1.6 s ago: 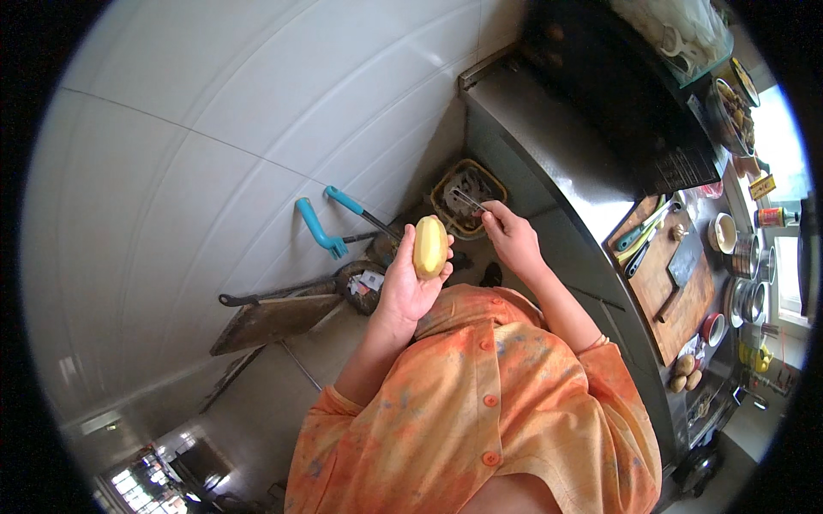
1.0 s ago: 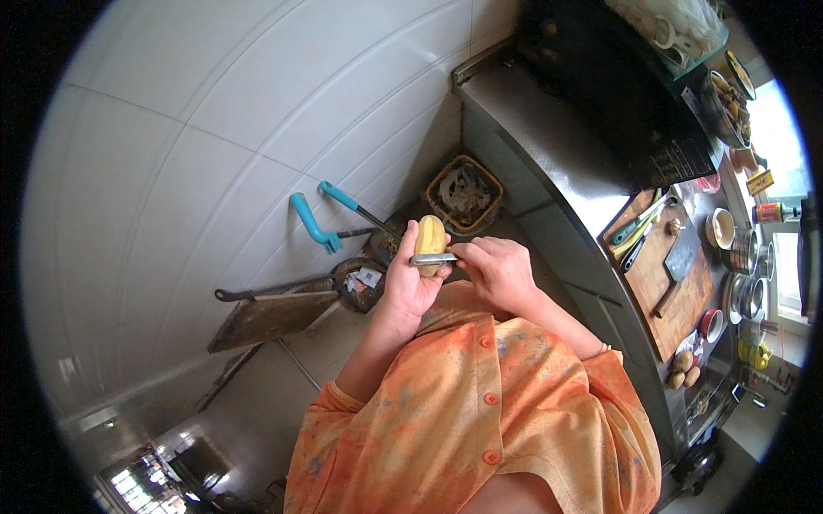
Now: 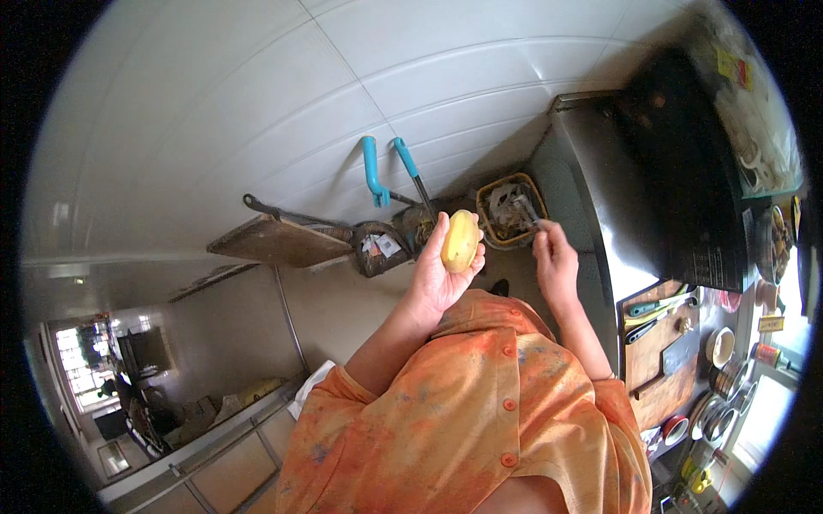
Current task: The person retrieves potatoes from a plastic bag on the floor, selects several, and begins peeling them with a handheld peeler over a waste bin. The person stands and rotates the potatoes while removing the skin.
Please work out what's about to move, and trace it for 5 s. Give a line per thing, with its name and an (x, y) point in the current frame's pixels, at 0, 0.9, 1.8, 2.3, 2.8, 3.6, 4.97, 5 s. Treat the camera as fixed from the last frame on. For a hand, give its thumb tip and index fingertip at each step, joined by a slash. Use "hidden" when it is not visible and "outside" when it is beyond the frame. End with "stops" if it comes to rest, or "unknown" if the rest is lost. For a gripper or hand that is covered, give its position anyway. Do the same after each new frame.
partly peeled potato: (459, 240) (517, 241) (528, 254) (513, 217) (529, 227) (512, 218) (530, 231) (531, 230)
metal handheld peeler: (530, 216) (528, 261) (551, 238) (545, 218) (531, 240) (564, 208) (562, 216) (567, 219)
left hand: (437, 216)/(472, 218) (503, 211)/(528, 222) (525, 222)/(543, 241) (507, 183)/(532, 200) (530, 195)/(547, 215) (504, 182)/(529, 203) (538, 243)/(534, 220) (539, 243)/(535, 218)
right hand: (538, 235)/(538, 227) (541, 275)/(547, 265) (560, 258)/(566, 251) (551, 242)/(555, 235) (542, 263)/(548, 252) (566, 228)/(564, 226) (566, 238)/(571, 237) (568, 239)/(571, 239)

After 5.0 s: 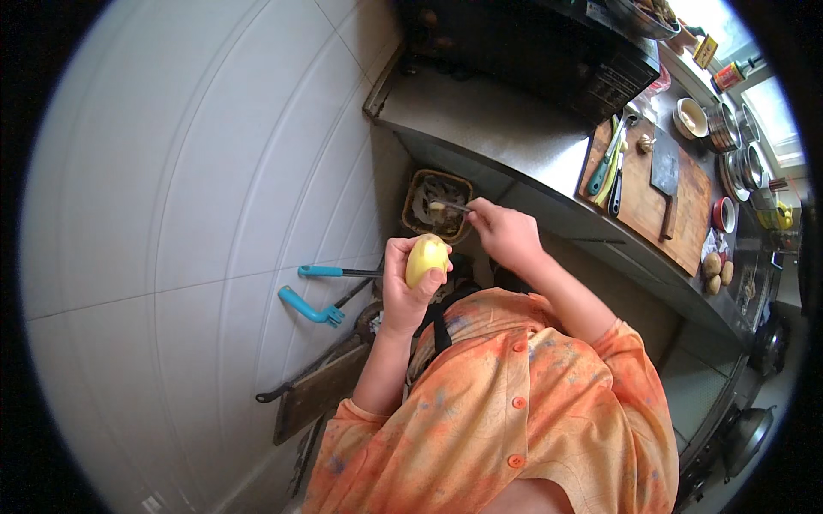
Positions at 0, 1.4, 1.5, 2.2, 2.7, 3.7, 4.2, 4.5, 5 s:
partly peeled potato: (427, 260) (419, 261) (415, 252) (419, 251) (425, 261) (420, 254) (411, 248) (421, 252) (411, 253)
metal handheld peeler: (454, 206) (461, 213) (461, 206) (460, 195) (469, 191) (434, 241) (451, 212) (431, 233) (438, 218)
left hand: (439, 266)/(424, 243) (450, 275)/(406, 244) (448, 266)/(402, 238) (451, 264)/(407, 237) (455, 272)/(412, 243) (444, 267)/(408, 241) (376, 242)/(412, 224) (384, 243)/(419, 232) (380, 239)/(416, 232)
right hand: (470, 219)/(474, 214) (473, 219)/(474, 219) (477, 215)/(475, 217) (478, 212)/(477, 206) (483, 206)/(483, 201) (459, 248)/(454, 239) (469, 226)/(464, 225) (457, 239)/(455, 227) (459, 233)/(457, 224)

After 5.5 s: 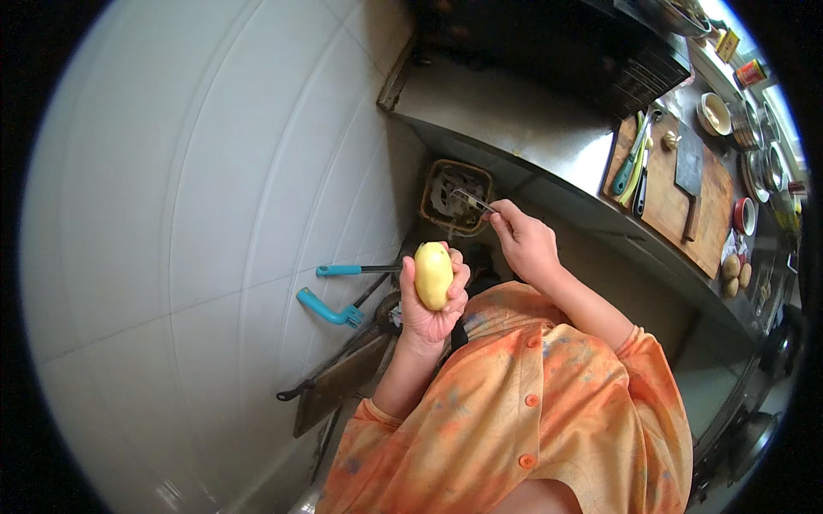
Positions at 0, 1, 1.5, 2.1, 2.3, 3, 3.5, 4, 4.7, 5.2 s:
partly peeled potato: (433, 274) (451, 264) (441, 252) (440, 264) (445, 267) (413, 264) (420, 268) (411, 270) (427, 263) (430, 270)
metal handheld peeler: (475, 202) (461, 236) (474, 226) (452, 246) (451, 247) (426, 251) (430, 241) (424, 250) (456, 224) (436, 257)
left hand: (401, 252)/(446, 240) (419, 241)/(452, 239) (424, 255)/(437, 223) (444, 262)/(439, 244) (441, 264)/(442, 244) (419, 263)/(411, 249) (426, 268)/(416, 257) (431, 274)/(407, 253) (436, 270)/(418, 241) (440, 273)/(436, 248)
right hand: (490, 218)/(491, 213) (463, 260)/(459, 234) (462, 269)/(473, 258) (474, 259)/(474, 248) (475, 257)/(474, 247) (454, 256)/(453, 247) (451, 248)/(452, 240) (451, 256)/(452, 246) (475, 234)/(476, 229) (467, 261)/(464, 253)

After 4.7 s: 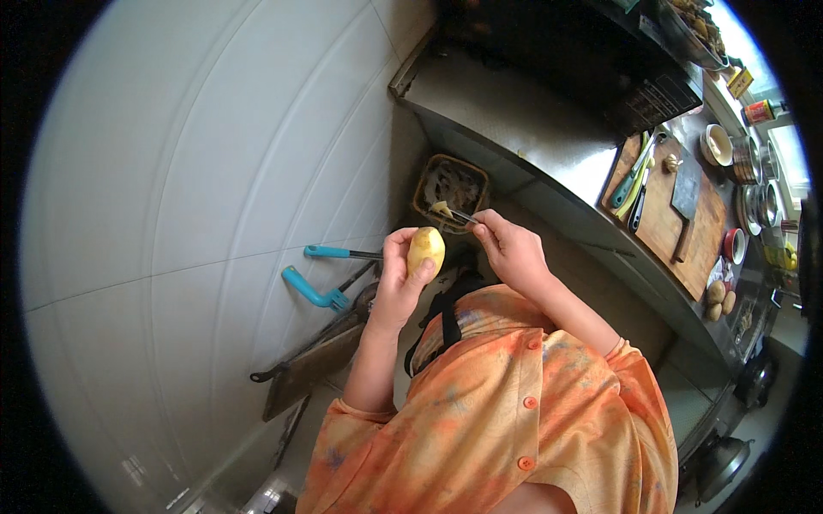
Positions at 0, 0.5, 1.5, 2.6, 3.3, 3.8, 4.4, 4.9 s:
partly peeled potato: (426, 252) (427, 260) (421, 262) (442, 253) (405, 245) (416, 252) (415, 255) (416, 260)
metal handheld peeler: (458, 216) (436, 247) (435, 245) (461, 216) (444, 210) (429, 224) (422, 252) (462, 211)
left hand: (434, 260)/(418, 229) (437, 264)/(435, 239) (440, 273)/(418, 243) (425, 248)/(425, 224) (399, 240)/(410, 222) (410, 242)/(419, 231) (432, 262)/(421, 239) (439, 270)/(410, 237)
right hand: (476, 229)/(477, 223) (466, 254)/(465, 245) (462, 250)/(462, 242) (454, 246)/(450, 243) (451, 234)/(455, 216) (449, 238)/(452, 231) (451, 260)/(448, 248) (478, 229)/(481, 224)

